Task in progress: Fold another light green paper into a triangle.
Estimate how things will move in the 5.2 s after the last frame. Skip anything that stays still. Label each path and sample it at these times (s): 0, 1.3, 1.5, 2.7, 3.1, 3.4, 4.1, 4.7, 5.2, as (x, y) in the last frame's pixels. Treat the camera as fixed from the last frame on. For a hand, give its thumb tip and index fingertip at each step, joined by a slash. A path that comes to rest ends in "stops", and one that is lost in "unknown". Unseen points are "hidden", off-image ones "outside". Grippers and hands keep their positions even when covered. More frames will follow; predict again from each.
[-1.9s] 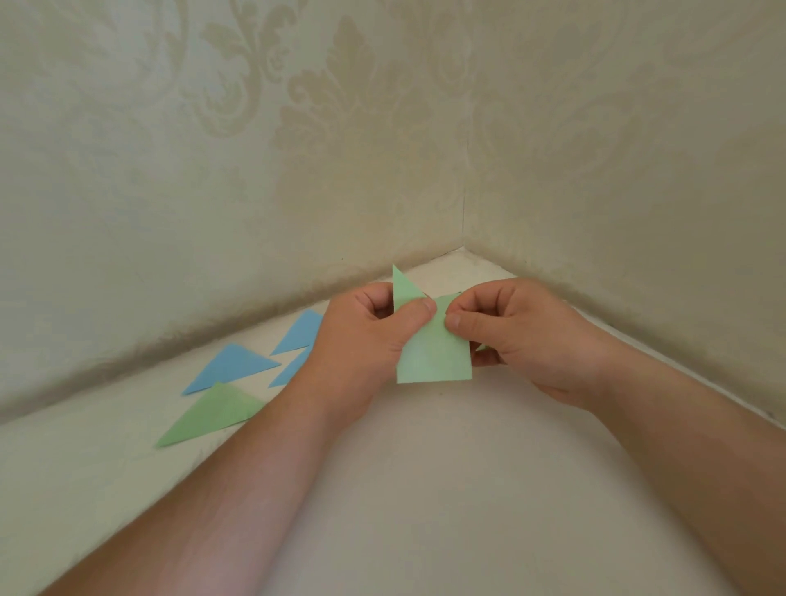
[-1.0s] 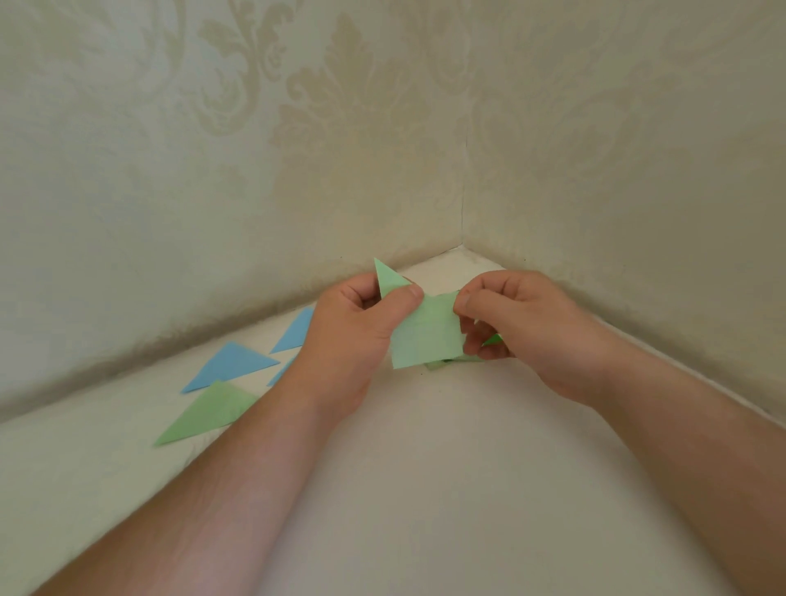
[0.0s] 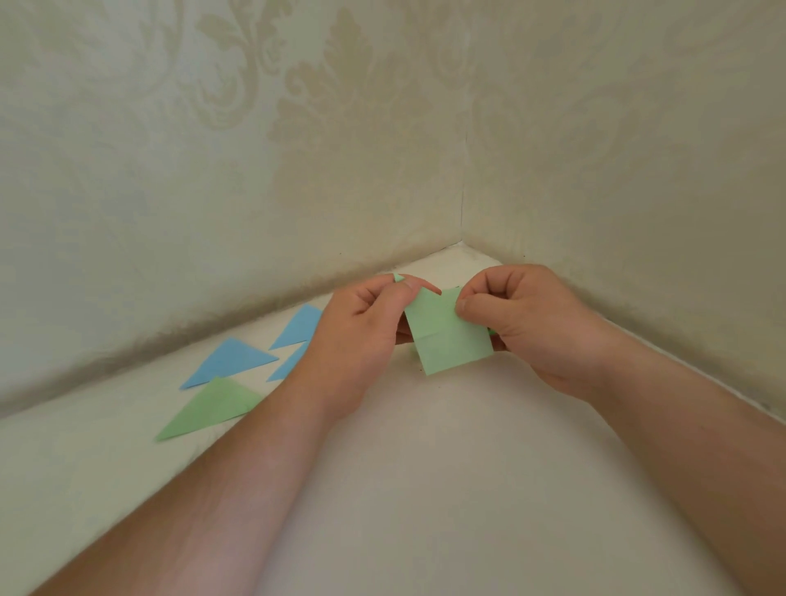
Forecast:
light green folding paper: (445, 327) (439, 299) (439, 287) (440, 262) (446, 255) (444, 256) (445, 260) (446, 266) (441, 267)
left hand: (408, 284)/(441, 303) (428, 308)/(449, 295) (425, 301)/(446, 289) (424, 307)/(430, 283) (434, 292)/(429, 282) (434, 288)/(403, 266) (438, 296)/(435, 275) (434, 299)/(439, 283) (431, 300)/(441, 303)
right hand: (457, 306)/(464, 319) (451, 299)/(450, 283) (465, 274)/(460, 274) (452, 293)/(450, 285) (454, 274)/(464, 279) (454, 276)/(475, 273) (454, 280)/(474, 245) (448, 303)/(438, 306) (446, 303)/(441, 309)

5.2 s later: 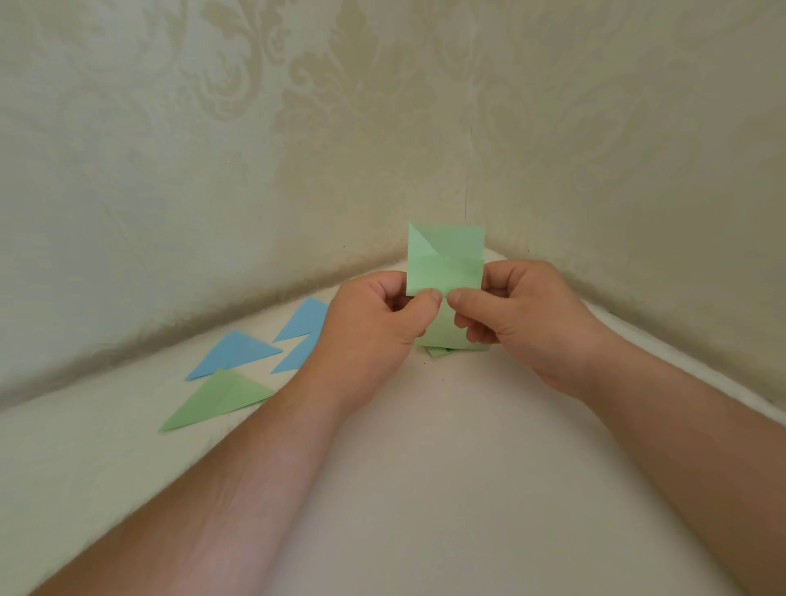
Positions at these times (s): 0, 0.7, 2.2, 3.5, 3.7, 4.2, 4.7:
light green folding paper: (446, 259) (449, 274) (450, 293) (469, 297) (470, 289) (464, 308) (468, 322)
left hand: (436, 293)/(446, 296) (432, 295)/(418, 323) (421, 282)/(397, 276) (431, 308)/(440, 269) (431, 295)/(435, 266) (431, 302)/(436, 293) (434, 298)/(442, 286)
right hand: (450, 296)/(445, 302) (452, 300)/(465, 316) (460, 298)/(440, 249) (447, 299)/(455, 303) (454, 295)/(457, 296) (444, 316)/(457, 303) (450, 300)/(458, 300)

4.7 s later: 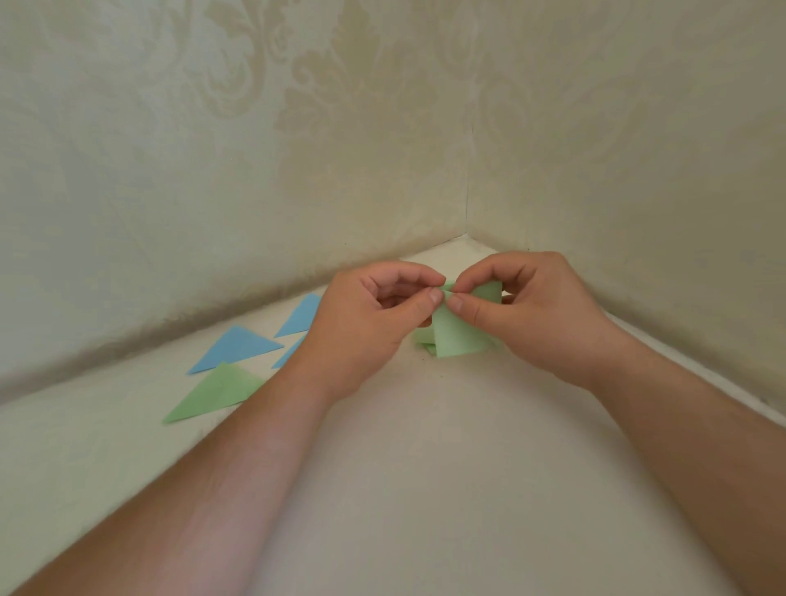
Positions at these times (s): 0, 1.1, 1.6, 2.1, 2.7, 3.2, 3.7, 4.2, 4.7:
light green folding paper: (465, 320) (458, 322) (461, 319) (460, 320) (454, 327) (454, 324) (448, 318) (448, 313) (447, 310)
left hand: (432, 296)/(440, 284) (428, 288)/(433, 285) (441, 299)/(437, 283) (433, 294)/(433, 290) (433, 299)/(431, 296) (443, 305)/(450, 312) (437, 306)/(448, 313) (442, 315)/(454, 320) (436, 318)/(449, 320)
right hand: (448, 298)/(456, 298) (453, 298)/(452, 283) (453, 290)/(454, 282) (453, 293)/(455, 286) (451, 300)/(448, 293) (454, 295)/(453, 302) (455, 288)/(453, 305) (461, 284)/(457, 300) (460, 281)/(458, 298)

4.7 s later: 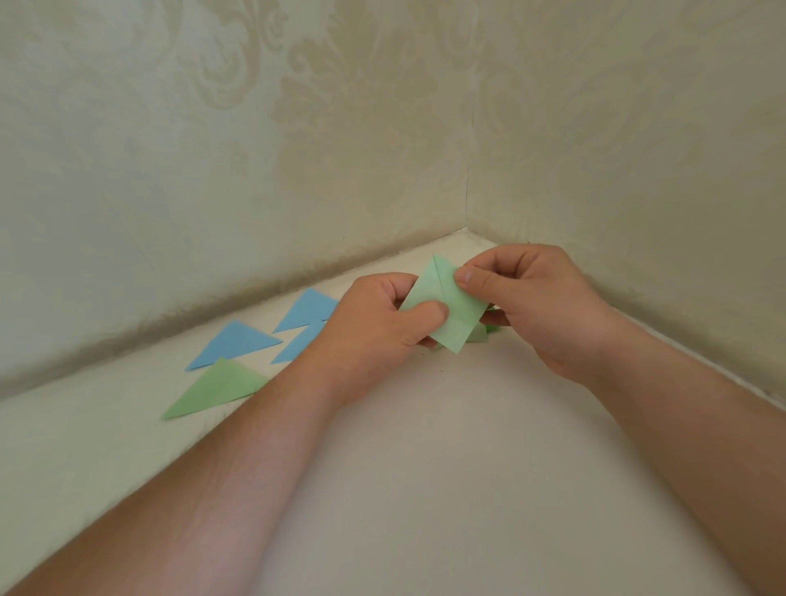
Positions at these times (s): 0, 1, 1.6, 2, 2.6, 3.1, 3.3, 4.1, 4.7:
light green folding paper: (447, 304) (440, 313) (438, 318) (434, 320) (443, 316) (445, 310) (446, 307) (427, 287) (422, 279)
left hand: (436, 312)/(450, 314) (434, 290)/(444, 294) (432, 281)/(431, 285) (421, 281)/(420, 289) (438, 294)/(431, 308) (437, 304)/(449, 305) (439, 303)/(449, 301) (419, 293)/(414, 256) (412, 285)/(421, 257)
right hand: (460, 274)/(459, 291) (451, 285)/(450, 299) (449, 290)/(450, 305) (447, 292)/(444, 309) (454, 283)/(450, 299) (457, 279)/(455, 296) (456, 277)/(456, 295) (451, 290)/(460, 305) (446, 309)/(437, 282)

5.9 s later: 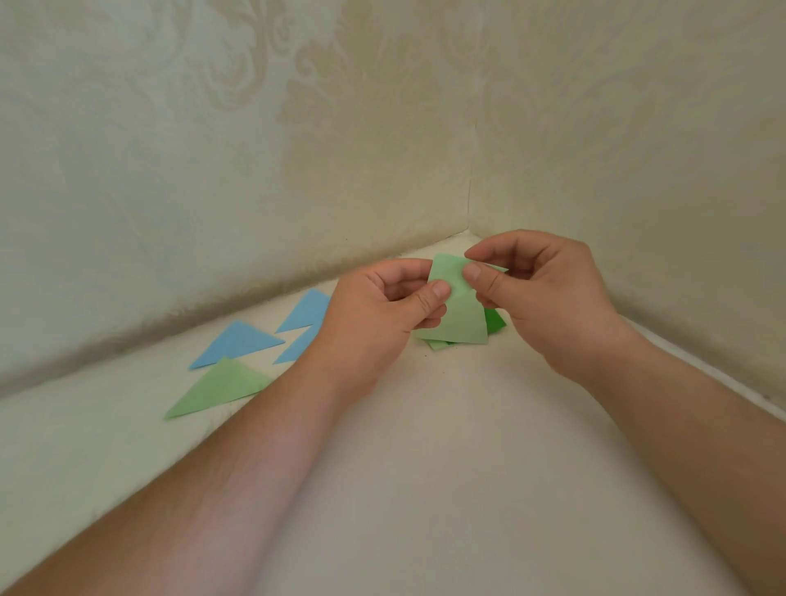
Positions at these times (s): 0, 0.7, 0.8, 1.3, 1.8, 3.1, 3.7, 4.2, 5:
light green folding paper: (456, 280) (455, 290) (458, 286) (461, 305) (456, 309) (449, 310) (458, 304) (468, 305) (484, 292)
left hand: (443, 289)/(449, 271) (465, 317)/(458, 307) (456, 301)/(451, 292) (449, 294)/(451, 289) (445, 297)/(448, 297) (435, 301)/(440, 308) (436, 292)/(436, 305) (440, 297)/(444, 305) (447, 296)/(459, 271)
right hand: (466, 270)/(471, 260) (460, 280)/(463, 292) (465, 284)/(469, 299) (461, 292)/(457, 306) (462, 293)/(463, 306) (452, 299)/(466, 311) (478, 279)/(489, 291) (460, 290)/(468, 297) (476, 281)/(481, 281)

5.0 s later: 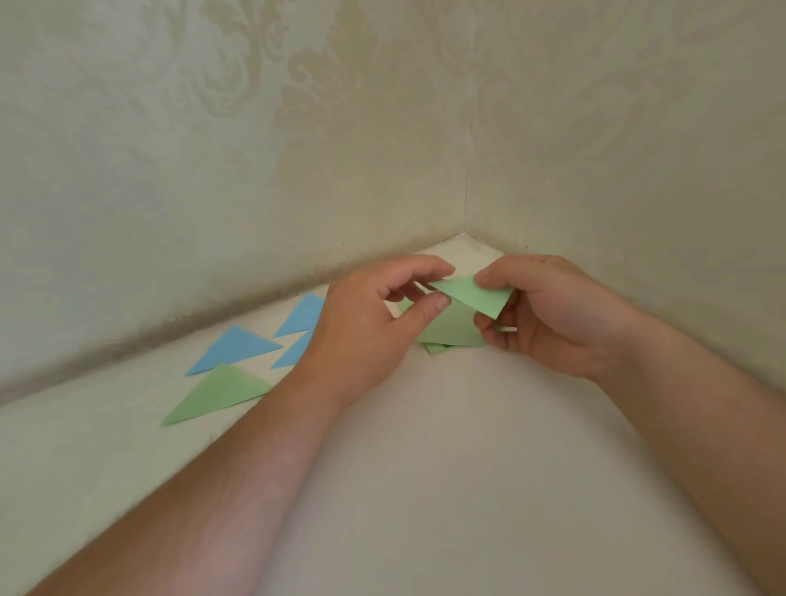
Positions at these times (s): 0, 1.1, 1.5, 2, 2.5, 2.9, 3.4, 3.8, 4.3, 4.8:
light green folding paper: (480, 295) (478, 304) (474, 302) (464, 313) (457, 309) (453, 309) (447, 302) (446, 307) (442, 304) (436, 275)
left hand: (443, 299)/(454, 274) (443, 300)/(449, 285) (440, 300)/(442, 296) (438, 307)/(439, 308) (432, 302)/(439, 305) (433, 300)/(439, 306) (430, 294)/(431, 302) (429, 300)/(434, 309) (433, 293)/(442, 302) (416, 269)/(420, 267)
right hand: (472, 284)/(476, 284) (461, 286)/(458, 293) (452, 294)/(453, 296) (448, 303)/(449, 309) (452, 297)/(453, 303) (452, 298)/(455, 306) (455, 288)/(457, 296) (460, 289)/(460, 297) (455, 288)/(462, 299) (453, 282)/(464, 311)

